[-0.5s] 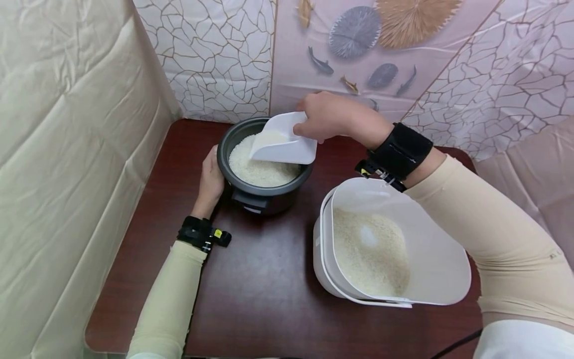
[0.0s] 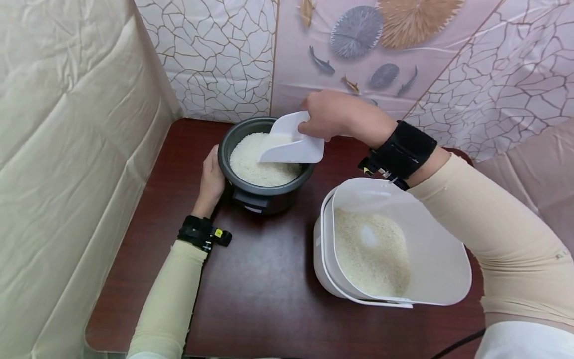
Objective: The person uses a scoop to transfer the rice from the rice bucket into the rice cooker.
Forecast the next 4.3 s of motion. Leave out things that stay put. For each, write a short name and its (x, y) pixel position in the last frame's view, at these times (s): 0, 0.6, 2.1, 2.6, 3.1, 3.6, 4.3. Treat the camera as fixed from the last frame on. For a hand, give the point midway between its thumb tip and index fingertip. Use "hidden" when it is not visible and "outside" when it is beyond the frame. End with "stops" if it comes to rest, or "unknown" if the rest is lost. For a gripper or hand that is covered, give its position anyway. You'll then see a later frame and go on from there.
white plastic rice scoop: (296, 141) (312, 141) (287, 114) (284, 117) (293, 121) (332, 120) (385, 161)
right hand: (313, 127) (320, 119) (290, 94) (283, 100) (305, 96) (354, 97) (413, 141)

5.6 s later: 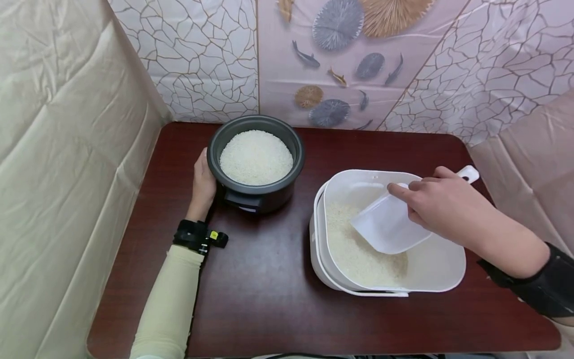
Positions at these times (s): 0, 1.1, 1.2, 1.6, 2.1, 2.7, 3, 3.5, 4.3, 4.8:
white plastic rice scoop: (397, 221) (392, 239) (392, 241) (388, 243) (388, 245) (381, 242) (372, 243) (365, 242) (363, 237) (372, 231)
right hand: (408, 197) (402, 214) (403, 216) (402, 222) (396, 229) (390, 230) (384, 228) (374, 227) (372, 218) (380, 208)

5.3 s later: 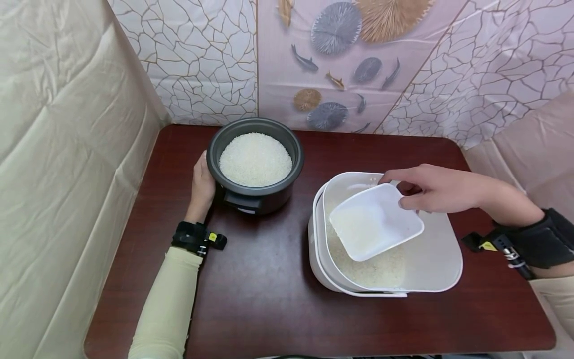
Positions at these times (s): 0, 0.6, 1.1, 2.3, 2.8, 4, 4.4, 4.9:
white plastic rice scoop: (380, 220) (388, 191) (362, 153) (276, 136) (272, 139) (289, 123) stops
right hand: (390, 197) (401, 173) (381, 141) (300, 116) (284, 118) (299, 101) stops

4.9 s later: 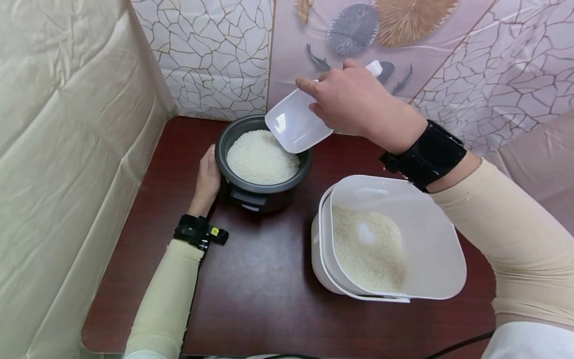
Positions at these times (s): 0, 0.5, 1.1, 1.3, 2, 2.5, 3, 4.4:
white plastic rice scoop: (301, 119) (309, 120) (364, 137) (384, 152) (395, 206) (385, 218) (370, 224) (367, 245)
right hand: (311, 97) (328, 99) (386, 118) (406, 135) (415, 189) (404, 206) (383, 210) (382, 225)

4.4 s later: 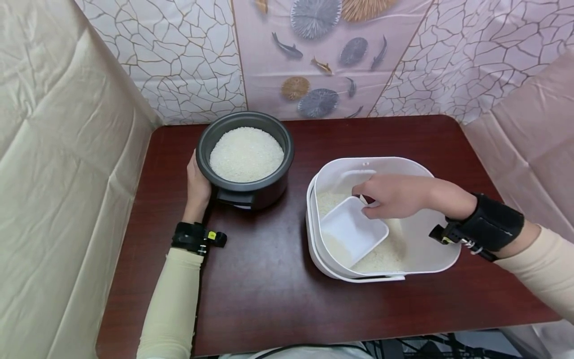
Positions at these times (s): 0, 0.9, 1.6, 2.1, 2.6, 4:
white plastic rice scoop: (355, 229) (375, 201) (371, 173) (321, 125) (287, 113) (290, 110)
right hand: (368, 208) (395, 179) (391, 154) (350, 111) (311, 99) (308, 89)

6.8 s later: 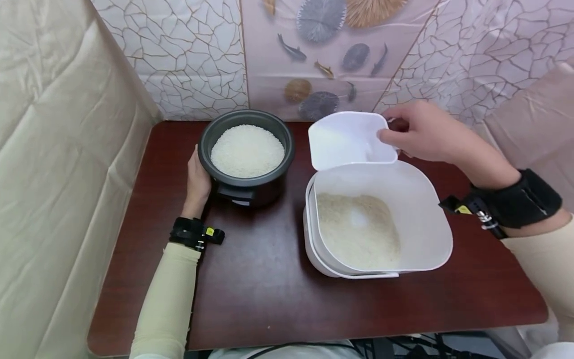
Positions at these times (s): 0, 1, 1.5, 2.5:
white plastic rice scoop: (357, 140) (365, 200) (357, 209) hidden
right hand: (381, 135) (384, 185) (372, 199) unknown

